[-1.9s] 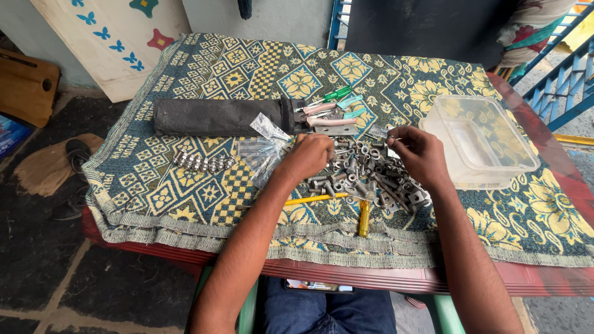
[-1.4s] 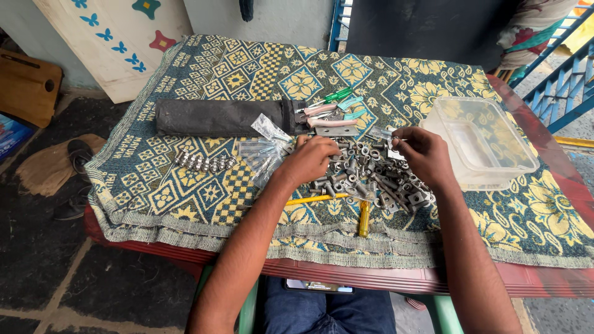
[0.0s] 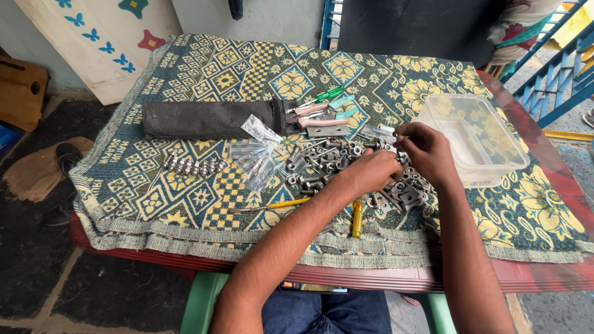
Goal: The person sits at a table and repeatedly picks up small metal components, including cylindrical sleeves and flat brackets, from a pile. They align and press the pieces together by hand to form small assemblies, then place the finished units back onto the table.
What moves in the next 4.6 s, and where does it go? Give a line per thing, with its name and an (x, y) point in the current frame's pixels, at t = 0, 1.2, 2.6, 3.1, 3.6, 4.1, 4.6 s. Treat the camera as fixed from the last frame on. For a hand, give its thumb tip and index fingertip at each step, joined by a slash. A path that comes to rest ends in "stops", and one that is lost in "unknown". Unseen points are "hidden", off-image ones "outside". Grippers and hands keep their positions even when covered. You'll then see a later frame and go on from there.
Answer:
left hand: (391, 184)/(395, 182) (349, 155)/(352, 141) (346, 156)/(349, 142) (346, 157)/(348, 142) (346, 158)/(349, 143) stops
right hand: (401, 139)/(398, 134) (365, 158)/(369, 144) (356, 158)/(359, 150) (360, 152)/(359, 152) (367, 144)/(357, 156) (363, 147)/(357, 155) (363, 157)/(358, 159)

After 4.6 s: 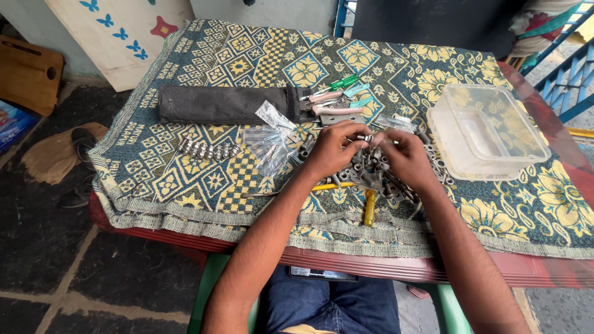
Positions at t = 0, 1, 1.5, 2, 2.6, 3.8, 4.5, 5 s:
right hand: (379, 142)/(374, 145) (371, 145)/(369, 144) (375, 137)/(370, 145) (376, 136)/(371, 153) (375, 148)/(374, 142) (377, 145)/(374, 135) (378, 135)/(375, 140) (374, 148)/(379, 129)

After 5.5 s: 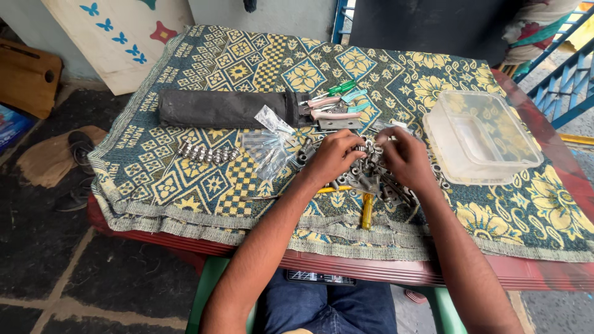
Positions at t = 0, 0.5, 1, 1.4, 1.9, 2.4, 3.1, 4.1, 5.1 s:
steel bolt with nuts: (366, 148) (365, 149) (366, 149) (367, 152) (368, 150) (370, 155) (335, 130) (348, 138) (350, 140)
left hand: (366, 156)/(365, 143) (367, 156)/(365, 144) (368, 157)/(367, 145) (370, 159)/(370, 149) (370, 159)/(369, 148) (372, 162)/(370, 151) (346, 132)/(344, 118) (354, 146)/(353, 133) (355, 146)/(356, 135)
right hand: (381, 141)/(378, 137) (374, 157)/(375, 141) (379, 146)/(379, 137) (376, 149)/(373, 140) (376, 155)/(376, 141) (379, 143)/(375, 144) (358, 175)/(360, 169) (361, 171)/(362, 165) (361, 180)/(360, 168)

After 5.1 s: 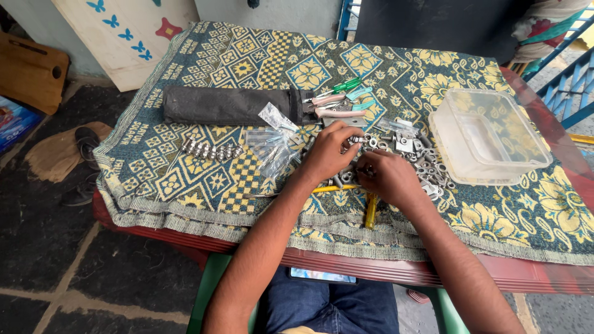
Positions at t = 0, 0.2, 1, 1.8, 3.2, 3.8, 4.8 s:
steel bolt with nuts: (355, 140) (355, 141) (364, 144) (367, 146) (367, 145) (373, 147) (172, 145)
left hand: (359, 146)/(360, 135) (359, 147)/(361, 136) (366, 151)/(365, 139) (368, 151)/(369, 141) (365, 151)/(367, 140) (373, 152)/(376, 142) (173, 140)/(176, 141)
right hand: (364, 180)/(364, 168) (361, 179)/(360, 169) (375, 147)/(373, 140) (375, 153)/(380, 144) (376, 156)/(379, 142) (382, 140)/(380, 147) (375, 147)/(373, 149)

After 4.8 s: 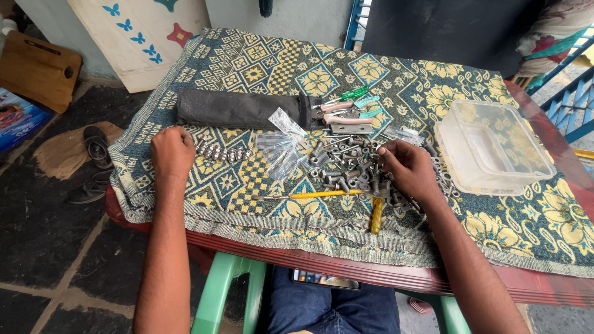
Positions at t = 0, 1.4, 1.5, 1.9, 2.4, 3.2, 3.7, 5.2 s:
steel bolt with nuts: hidden hidden hidden hidden hidden (337, 145) (339, 149) (363, 143)
left hand: (185, 139)/(188, 140) (337, 157)/(342, 149) (337, 162)/(344, 155) (330, 161)/(331, 160) (346, 160)/(348, 154) (336, 147)/(340, 145) (338, 151)/(343, 151) (367, 148)/(370, 138)
right hand: (381, 152)/(380, 154) (395, 147)/(395, 145) (393, 150)/(393, 147) (404, 146)/(403, 144) (412, 153)/(406, 146) (406, 152)/(399, 143) (432, 171)/(424, 163) (398, 178)/(390, 170)

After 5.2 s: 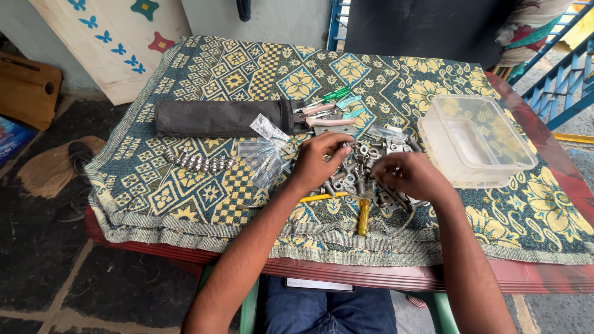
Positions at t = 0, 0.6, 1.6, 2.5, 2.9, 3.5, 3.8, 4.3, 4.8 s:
steel bolt with nuts: (344, 146) (337, 138) (349, 152) (340, 141) (337, 143) (345, 152) (345, 153) (352, 156) (350, 150)
left hand: (349, 151)/(351, 141) (333, 137)/(340, 129) (345, 159)/(349, 146) (337, 149)/(341, 133) (333, 148)/(336, 139) (343, 156)/(345, 148) (344, 157)/(346, 149) (348, 160)/(351, 151) (346, 157)/(348, 147)
right hand: (383, 179)/(374, 171) (372, 173)/(364, 167) (359, 159)/(363, 134) (349, 161)/(350, 151) (340, 176)/(337, 170) (356, 159)/(354, 146) (355, 159)/(353, 152) (361, 146)/(359, 163) (365, 148)/(365, 135)

